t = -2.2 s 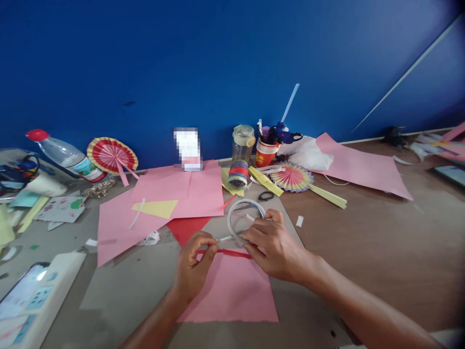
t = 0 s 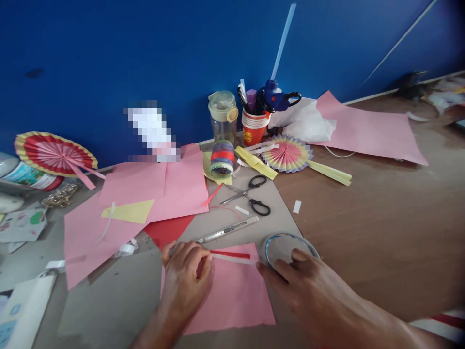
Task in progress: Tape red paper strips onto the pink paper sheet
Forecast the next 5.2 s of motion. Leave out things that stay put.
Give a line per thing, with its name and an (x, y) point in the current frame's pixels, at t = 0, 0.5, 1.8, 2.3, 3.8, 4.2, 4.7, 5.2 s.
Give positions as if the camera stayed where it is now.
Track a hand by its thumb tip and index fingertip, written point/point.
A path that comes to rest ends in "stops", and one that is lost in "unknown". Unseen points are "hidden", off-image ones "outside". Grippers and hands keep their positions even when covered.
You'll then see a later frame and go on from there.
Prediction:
right hand: (282, 289)/(260, 265) (282, 282)/(262, 266) (282, 289)/(264, 273) (282, 287)/(266, 275) (284, 289)/(272, 278) (285, 287)/(273, 280) (285, 286)/(272, 279) (285, 286)/(276, 284)

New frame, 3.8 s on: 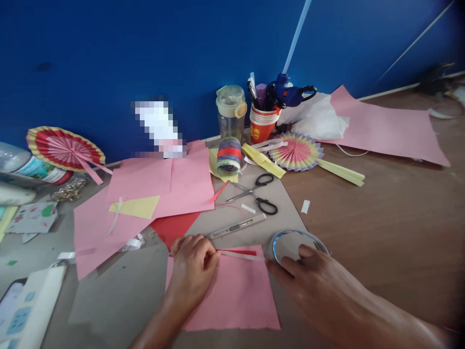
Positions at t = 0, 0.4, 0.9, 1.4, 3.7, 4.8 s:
roll of white double-sided tape: (300, 254) (300, 253) (300, 254) (301, 255) (234, 259) (225, 210)
small pink paper sheet: (225, 289) (225, 289) (225, 289) (225, 289) (223, 301) (169, 324)
long red paper strip: hidden (232, 252) (231, 252) (231, 253) (197, 260) (193, 273)
right hand: (291, 289)/(278, 277) (292, 287)/(279, 280) (292, 286)/(278, 279) (292, 286)/(282, 284) (222, 282)/(210, 286) (205, 210)/(200, 203)

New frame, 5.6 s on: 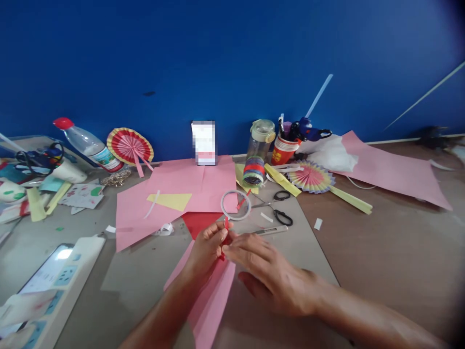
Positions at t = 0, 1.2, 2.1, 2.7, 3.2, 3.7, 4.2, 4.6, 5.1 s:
long red paper strip: (225, 240) (229, 241) (232, 245) (232, 254) (231, 254) (230, 255) (230, 255) (223, 250) (226, 259)
left hand: (232, 228)/(234, 227) (233, 229)/(231, 227) (236, 229)/(234, 233) (238, 233)/(238, 237) (233, 232)/(236, 238) (235, 233)/(235, 244) stops
right hand: (247, 281)/(222, 261) (235, 261)/(240, 270) (235, 265)/(242, 277) (230, 272)/(237, 285) (237, 282)/(250, 298) (239, 233)/(236, 239) (238, 234)/(233, 238) (238, 235)/(233, 239) (240, 242)/(233, 248)

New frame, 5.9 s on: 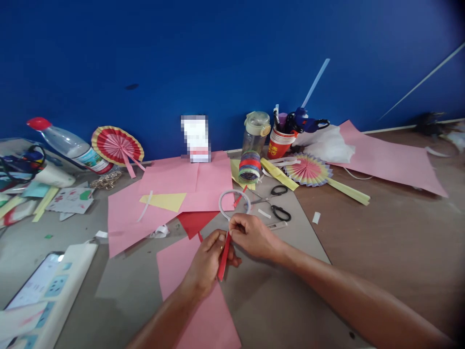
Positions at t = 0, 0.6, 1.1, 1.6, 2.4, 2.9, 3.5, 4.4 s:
long red paper strip: (224, 258) (221, 263) (219, 261) (220, 258) (218, 260) (218, 261) (214, 259) (208, 261)
left hand: (229, 232)/(231, 248) (234, 235)/(230, 248) (234, 234)/(232, 242) (235, 237)/(234, 243) (231, 238)/(232, 248) (228, 239)/(228, 256) (222, 234)/(224, 247) (206, 216)/(217, 217)
right hand: (236, 232)/(235, 236) (238, 224)/(234, 224) (263, 234)/(259, 233) (276, 218)/(271, 218) (233, 231)/(220, 235) (235, 233)/(230, 239) (228, 225)/(228, 230) (238, 223)/(220, 205)

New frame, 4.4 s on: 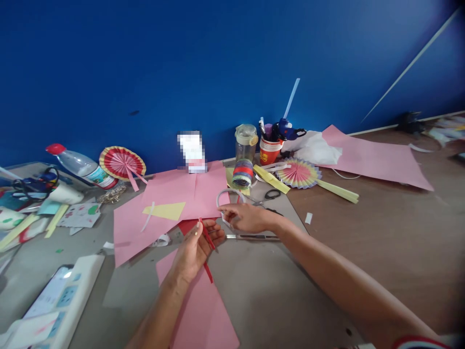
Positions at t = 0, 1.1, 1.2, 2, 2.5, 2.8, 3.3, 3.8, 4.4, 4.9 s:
red paper strip with white tape backing: hidden (215, 233) (216, 230) (218, 206) (216, 226) (219, 222) (208, 215) (201, 232) (206, 231) (209, 232)
left hand: (202, 222)/(213, 223) (214, 234)/(215, 236) (211, 232)/(214, 234) (197, 224)/(199, 226) (212, 233)/(214, 246) (211, 233)/(213, 247) (196, 226)/(210, 224) (196, 223)/(198, 222) (203, 228)/(204, 229) (204, 229)/(203, 233)
right hand: (233, 227)/(216, 212) (219, 228)/(218, 232) (221, 220)/(223, 225) (230, 197)/(232, 203) (223, 214)/(228, 217) (228, 207)/(234, 210) (222, 225)/(216, 228) (217, 249)/(213, 250) (211, 235)/(210, 237) (218, 230)/(217, 234)

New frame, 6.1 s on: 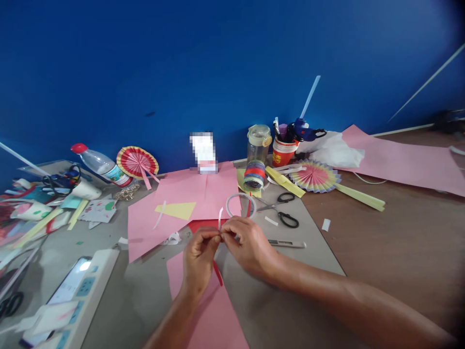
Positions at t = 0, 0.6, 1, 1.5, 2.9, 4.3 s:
red paper strip with white tape backing: (220, 222) (219, 222) (220, 223) (220, 225) (221, 230) (215, 233)

